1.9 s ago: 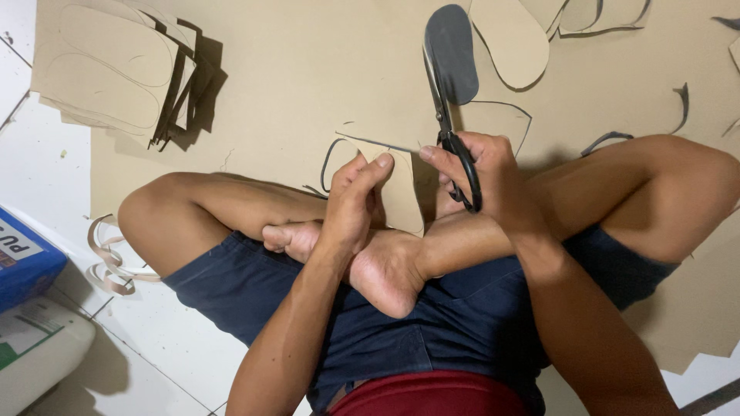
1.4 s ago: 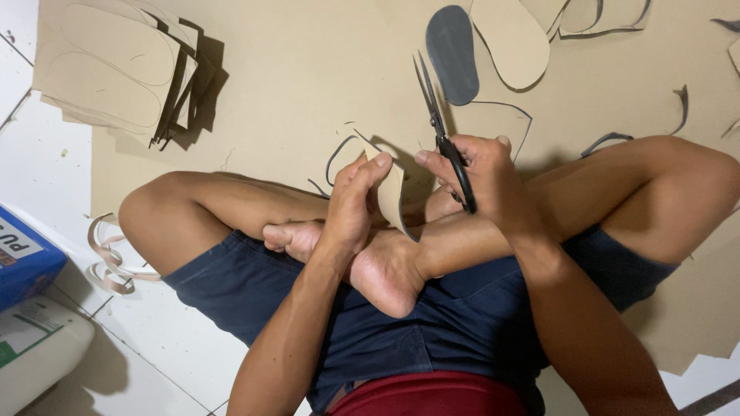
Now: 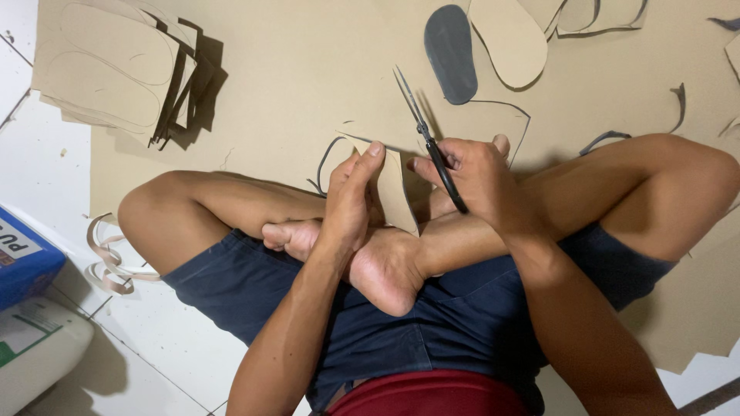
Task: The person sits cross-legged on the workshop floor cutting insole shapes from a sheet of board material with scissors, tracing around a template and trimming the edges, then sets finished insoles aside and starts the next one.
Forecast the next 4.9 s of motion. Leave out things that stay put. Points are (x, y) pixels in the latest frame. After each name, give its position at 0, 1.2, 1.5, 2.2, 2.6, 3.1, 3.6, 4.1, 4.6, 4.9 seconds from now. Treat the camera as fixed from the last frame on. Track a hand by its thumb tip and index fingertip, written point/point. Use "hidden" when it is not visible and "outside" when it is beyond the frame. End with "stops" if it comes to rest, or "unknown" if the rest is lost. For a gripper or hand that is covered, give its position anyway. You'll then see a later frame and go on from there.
black-handled scissors: (428, 139) (429, 134) (427, 139) (428, 135) (436, 129) (455, 117) (449, 122) (446, 124) (441, 126) (438, 128)
right hand: (417, 164)/(444, 181) (417, 161)/(441, 176) (418, 167)/(440, 176) (420, 163)/(446, 178) (418, 157)/(436, 166) (430, 142)/(435, 151) (424, 145)/(431, 158) (423, 150)/(431, 160) stops

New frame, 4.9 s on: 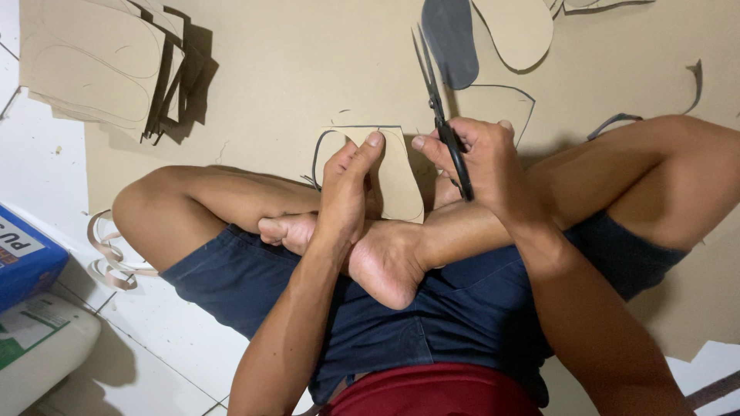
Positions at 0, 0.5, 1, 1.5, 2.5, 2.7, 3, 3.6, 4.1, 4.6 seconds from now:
black-handled scissors: (438, 114) (424, 127) (423, 127) (423, 127) (422, 124) (422, 125) (425, 122) (428, 119) (423, 123) (420, 124)

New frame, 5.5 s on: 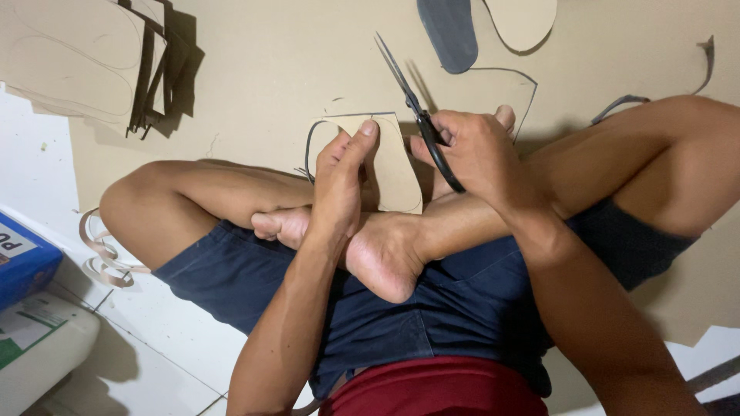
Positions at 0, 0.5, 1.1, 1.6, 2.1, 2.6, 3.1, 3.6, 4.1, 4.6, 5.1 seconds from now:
black-handled scissors: (419, 111) (417, 111) (421, 110) (458, 91) (426, 104) (440, 114) (444, 198) (475, 244) (483, 247) (472, 266) (468, 269)
tan insole piece with dark backing: (392, 164) (392, 164) (392, 164) (392, 164) (393, 164) (377, 209) (405, 259) (420, 260) (428, 294) (412, 291) (408, 297)
left hand: (368, 125)/(377, 144) (366, 126)/(383, 137) (367, 125)/(383, 133) (368, 124)/(383, 137) (371, 123)/(386, 134) (343, 178)/(357, 166) (393, 226)/(400, 208) (404, 224)/(414, 187) (411, 259)/(419, 241) (398, 243)/(391, 259) (397, 254)/(388, 271)
right hand: (410, 143)/(434, 149) (412, 144)/(439, 152) (409, 141)/(432, 149) (426, 118)/(432, 126) (410, 141)/(437, 137) (417, 144)/(442, 148) (438, 231)/(427, 208) (448, 264)/(445, 251) (451, 253)/(443, 229) (434, 272)/(433, 234) (434, 286)/(430, 249)

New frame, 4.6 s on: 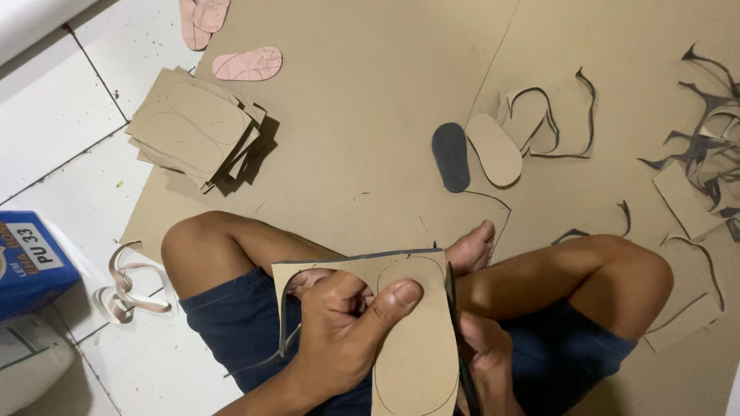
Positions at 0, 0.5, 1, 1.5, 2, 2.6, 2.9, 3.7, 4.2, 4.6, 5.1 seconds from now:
black-handled scissors: (459, 347) (457, 345) (450, 354) (453, 353) (450, 352) (442, 318) (442, 329) (440, 338) (440, 337) (439, 335) (437, 341)
tan insole piece with dark backing: (415, 337) (410, 344) (399, 364) (386, 373) (366, 360) (353, 295) (352, 308) (339, 305) (337, 285) (341, 276) (345, 269)
left hand: (410, 291)/(399, 311) (406, 303)/(394, 322) (406, 316)/(409, 327) (410, 330)/(364, 350) (411, 324)/(360, 332) (387, 282)/(392, 279) (388, 293)/(403, 310) (393, 291)/(408, 303) (391, 288)/(402, 303) (396, 289)/(399, 302) (393, 305)/(393, 306)
right hand: (425, 349)/(427, 313) (426, 357)/(424, 324) (426, 369)/(419, 328) (435, 385)/(419, 329) (436, 386)/(422, 341) (432, 355)/(417, 311) (452, 368)/(413, 314) (443, 380)/(413, 338) (441, 382)/(410, 333) (445, 385)/(414, 343) (447, 398)/(415, 348)

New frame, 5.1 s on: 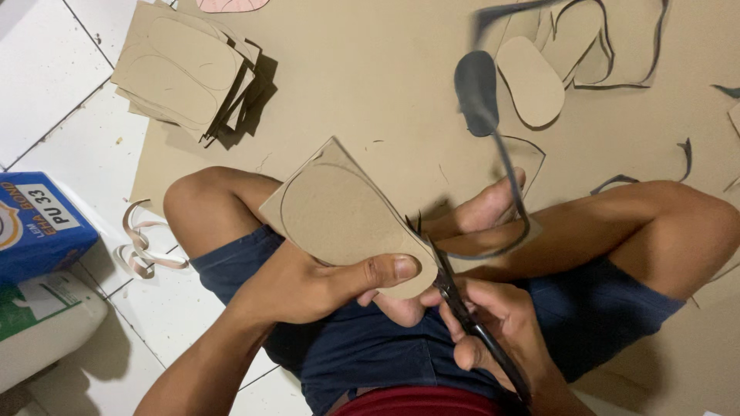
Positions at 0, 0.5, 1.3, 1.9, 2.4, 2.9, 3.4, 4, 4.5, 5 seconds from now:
black-handled scissors: (453, 298) (458, 306) (482, 350) (488, 341) (472, 318) (470, 311) (463, 306) (462, 284) (465, 296) (465, 299)
tan insole piece with dark backing: (353, 228) (370, 233) (402, 271) (428, 309) (422, 324) (417, 332) (393, 322) (375, 278) (368, 276) (363, 271)
left hand: (405, 266)/(405, 265) (396, 245)/(400, 241) (421, 263)/(427, 259) (417, 278)/(432, 281) (418, 290)/(431, 300) (418, 298)/(438, 303) (398, 300)/(415, 296) (403, 266)/(405, 234) (399, 262)/(424, 250) (399, 273)/(425, 266)
right hand: (462, 356)/(431, 304) (458, 354)/(438, 304) (438, 332)/(442, 311) (446, 324)/(446, 305) (449, 329)/(446, 303) (453, 337)/(442, 300) (448, 341)/(447, 321) (457, 333)/(431, 285) (469, 342)/(441, 299) (471, 349)/(445, 310)

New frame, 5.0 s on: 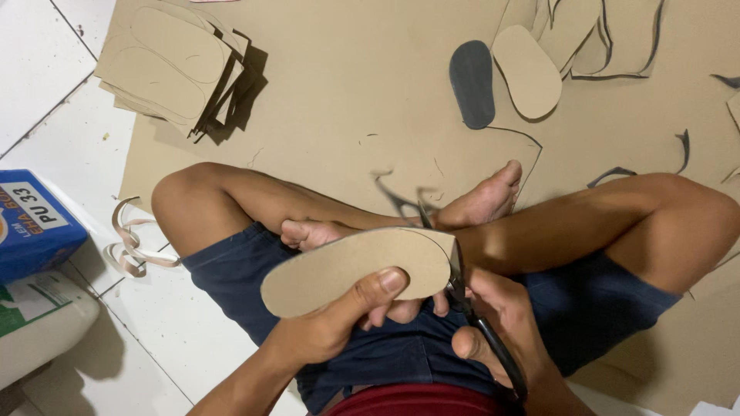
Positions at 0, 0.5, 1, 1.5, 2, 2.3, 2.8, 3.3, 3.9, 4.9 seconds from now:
black-handled scissors: (460, 296) (459, 300) (459, 302) (456, 301) (480, 278) (487, 242) (488, 241) (499, 239) (501, 237) (470, 227)
tan insole piece with dark backing: (356, 269) (352, 266) (355, 264) (350, 256) (399, 288) (445, 261) (443, 242) (431, 231) (449, 254) (471, 382)
left hand: (393, 271)/(420, 263) (392, 276)/(409, 281) (383, 279)/(390, 276) (372, 279)/(362, 290) (420, 313)/(438, 271) (400, 251)/(419, 220) (428, 260)/(430, 233) (406, 236)/(423, 219) (386, 218)/(427, 216) (506, 329)/(522, 349)
right hand: (466, 347)/(441, 306) (471, 359)/(440, 298) (470, 360)/(440, 311) (462, 367)/(457, 330) (448, 314)/(455, 308) (469, 264)/(448, 266) (482, 247)/(448, 252) (471, 263)/(447, 256) (476, 248)/(458, 235) (460, 234)/(436, 241)

